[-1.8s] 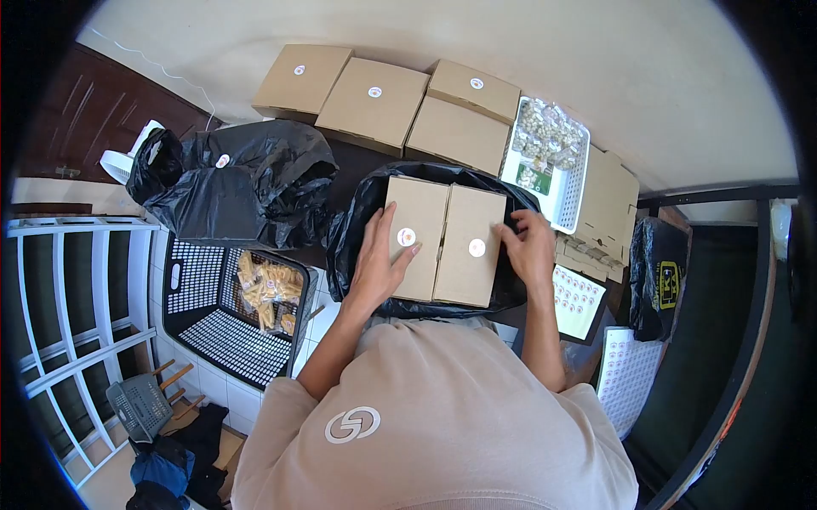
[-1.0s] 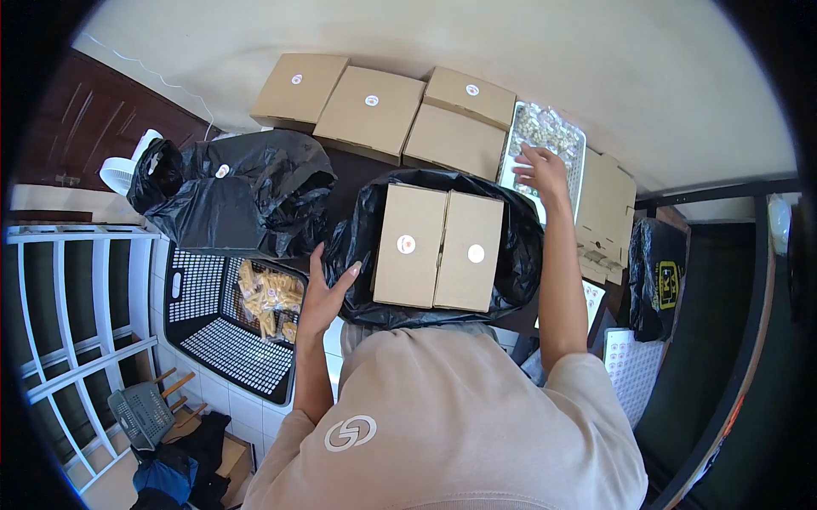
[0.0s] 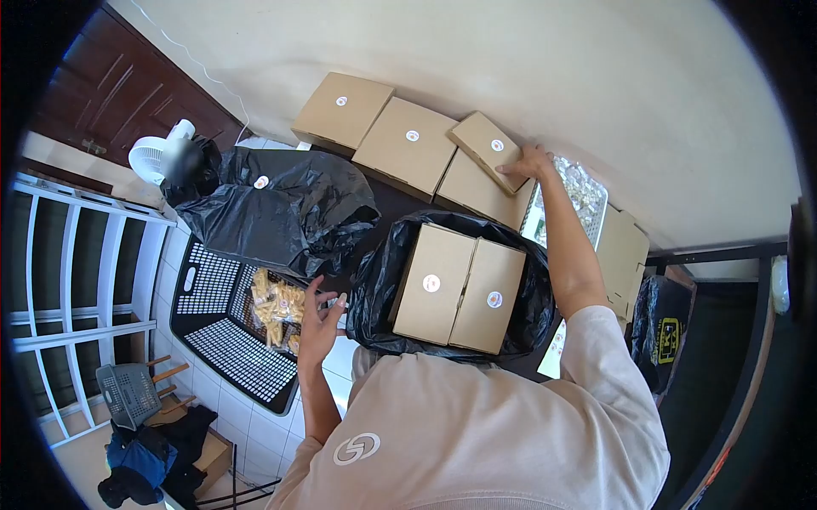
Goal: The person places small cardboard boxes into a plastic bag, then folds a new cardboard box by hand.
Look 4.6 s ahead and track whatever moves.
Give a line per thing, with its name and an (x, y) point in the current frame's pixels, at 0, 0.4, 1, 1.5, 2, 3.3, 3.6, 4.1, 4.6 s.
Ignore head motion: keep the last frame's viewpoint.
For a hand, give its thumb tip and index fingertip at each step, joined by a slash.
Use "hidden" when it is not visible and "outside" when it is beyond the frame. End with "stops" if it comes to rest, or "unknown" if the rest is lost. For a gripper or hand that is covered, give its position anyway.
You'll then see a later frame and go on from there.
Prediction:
small cardboard box with sticker: (492, 152) (486, 160) (504, 192) (519, 292) (500, 297) stops
sheet of round stickers: (587, 357) (587, 357) (587, 357) (587, 357) (587, 357) (577, 356) (577, 358) (557, 353) (557, 353)
round white sticker: hidden hidden hidden hidden hidden hidden (583, 367) (556, 208) (492, 174)
left hand: (342, 301)/(320, 276) (346, 297)/(324, 272) (366, 300)/(357, 280) (451, 278)/(452, 259) (490, 319)/(492, 283) (585, 394)/(587, 388) (574, 387)/(577, 379) (473, 333)/(478, 326) (382, 299)/(386, 294)
right hand: (500, 174)/(524, 149) (506, 169)/(539, 155) (504, 239)/(533, 198) (497, 332)/(537, 313) (485, 337)/(514, 321) (587, 361)/(588, 361) (585, 365)/(584, 366) (556, 207)/(557, 207) (491, 173)/(501, 173)

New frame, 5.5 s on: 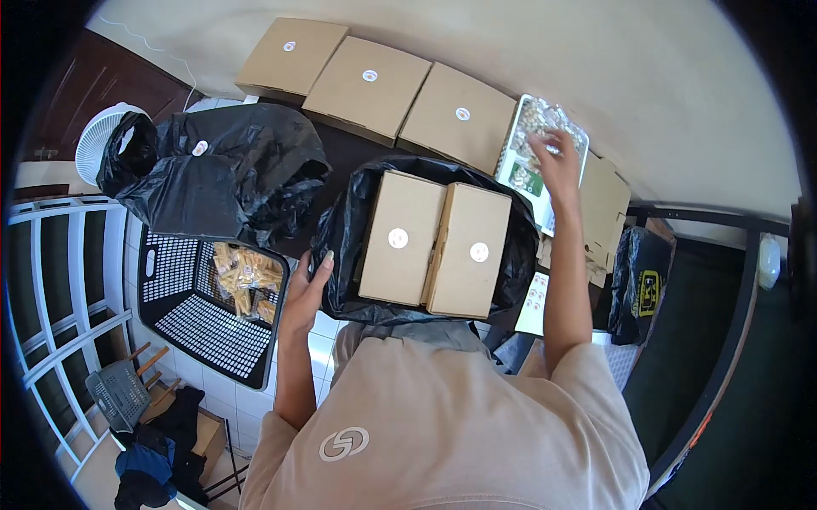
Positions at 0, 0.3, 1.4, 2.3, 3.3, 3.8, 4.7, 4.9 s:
black plastic bag: (424, 241) (421, 242) (493, 229) (394, 15) (401, 60) stops
small cardboard box with sticker: (471, 250) (471, 250) (613, 323) hidden hidden hidden hidden hidden
small cardboard box with sticker: (402, 238) (402, 238) (537, 305) hidden hidden hidden hidden hidden
flat cardboard box blank: (605, 208) (605, 208) (605, 208) (605, 208) (605, 208) (601, 214) (629, 260) (532, 264)
left hand: (327, 258)/(318, 250) (338, 274)/(333, 258) (260, 62)/(288, 20) unknown
right hand: (526, 138)/(545, 132) (519, 265)/(519, 250) (748, 275)/(740, 225) outside (617, 250)/(617, 256) (614, 246)/(620, 243) (652, 297)/(654, 297) (577, 292)/(583, 290)

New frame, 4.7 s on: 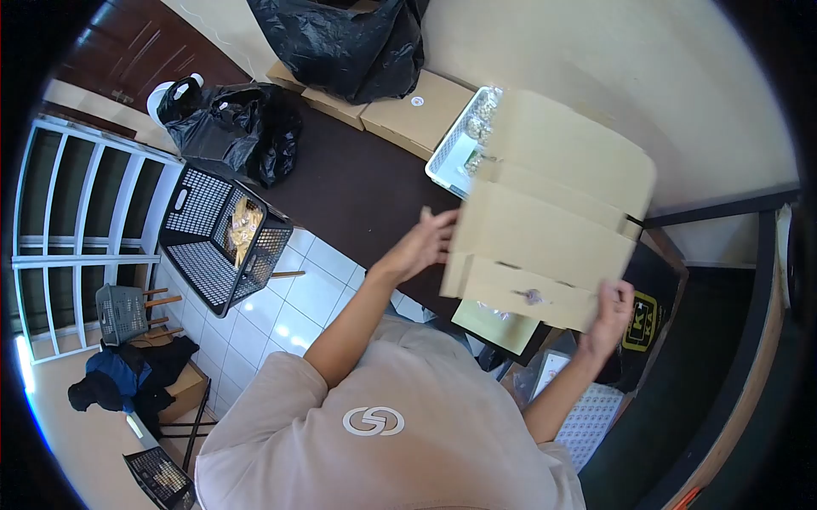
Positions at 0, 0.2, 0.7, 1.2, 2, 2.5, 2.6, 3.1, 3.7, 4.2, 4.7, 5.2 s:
flat cardboard box blank: (549, 213) (434, 213) (361, 207) (354, 203) (348, 206) (361, 200) (362, 201) (354, 201) (358, 201) (358, 202) (360, 196) (361, 195)
left hand: (427, 209)/(466, 214) (373, 220)/(378, 217) (306, 207)/(300, 193) (350, 257)/(356, 229) (306, 220)/(300, 202) (327, 229)/(321, 207) (329, 214)/(323, 194) (307, 249)/(307, 233) (328, 246)/(323, 224) (311, 246)/(307, 226) (323, 226)/(319, 212) (332, 232)/(325, 200)
right hand: (606, 284)/(610, 286) (494, 260)/(504, 260) (391, 240)/(406, 229) (363, 240)/(368, 237) (379, 251)/(386, 256) (338, 237)/(347, 226) (337, 239)/(346, 226) (331, 252)/(342, 231) (350, 253)/(366, 242) (375, 261)/(383, 252) (369, 238)/(382, 231) (351, 239)/(374, 215)

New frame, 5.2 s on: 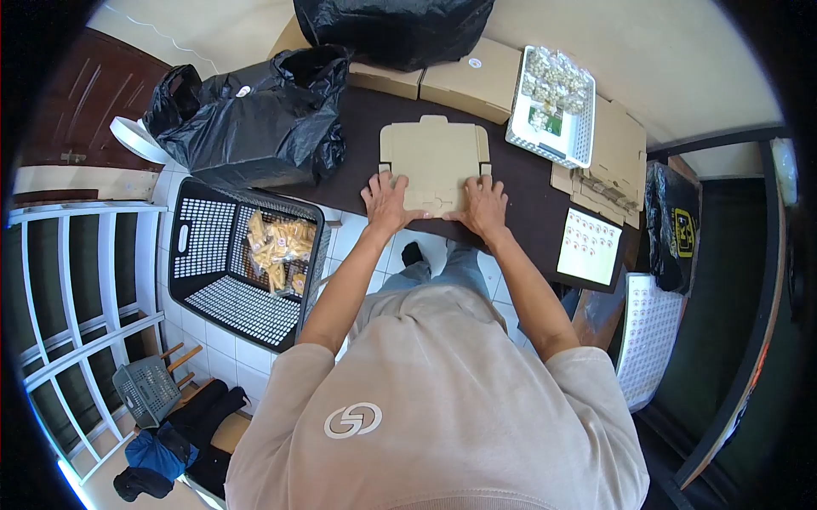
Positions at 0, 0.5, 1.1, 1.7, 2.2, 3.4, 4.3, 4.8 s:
flat cardboard box blank: (434, 168) (434, 173) (446, 178) (442, 178) (444, 178) (443, 193) stops
left hand: (423, 215)/(404, 181) (396, 214)/(377, 188) (430, 202)/(409, 176) (390, 174)/(385, 155) (400, 188)/(395, 170) (408, 168)/(406, 158) (415, 228)/(410, 189) (414, 195)/(416, 162)
right hand: (451, 217)/(469, 185) (480, 230)/(474, 214) (466, 261)/(464, 233) (466, 255)/(466, 238) (478, 184)/(496, 177) (508, 165)/(492, 171) (404, 196)/(418, 175) (472, 187)/(478, 162)

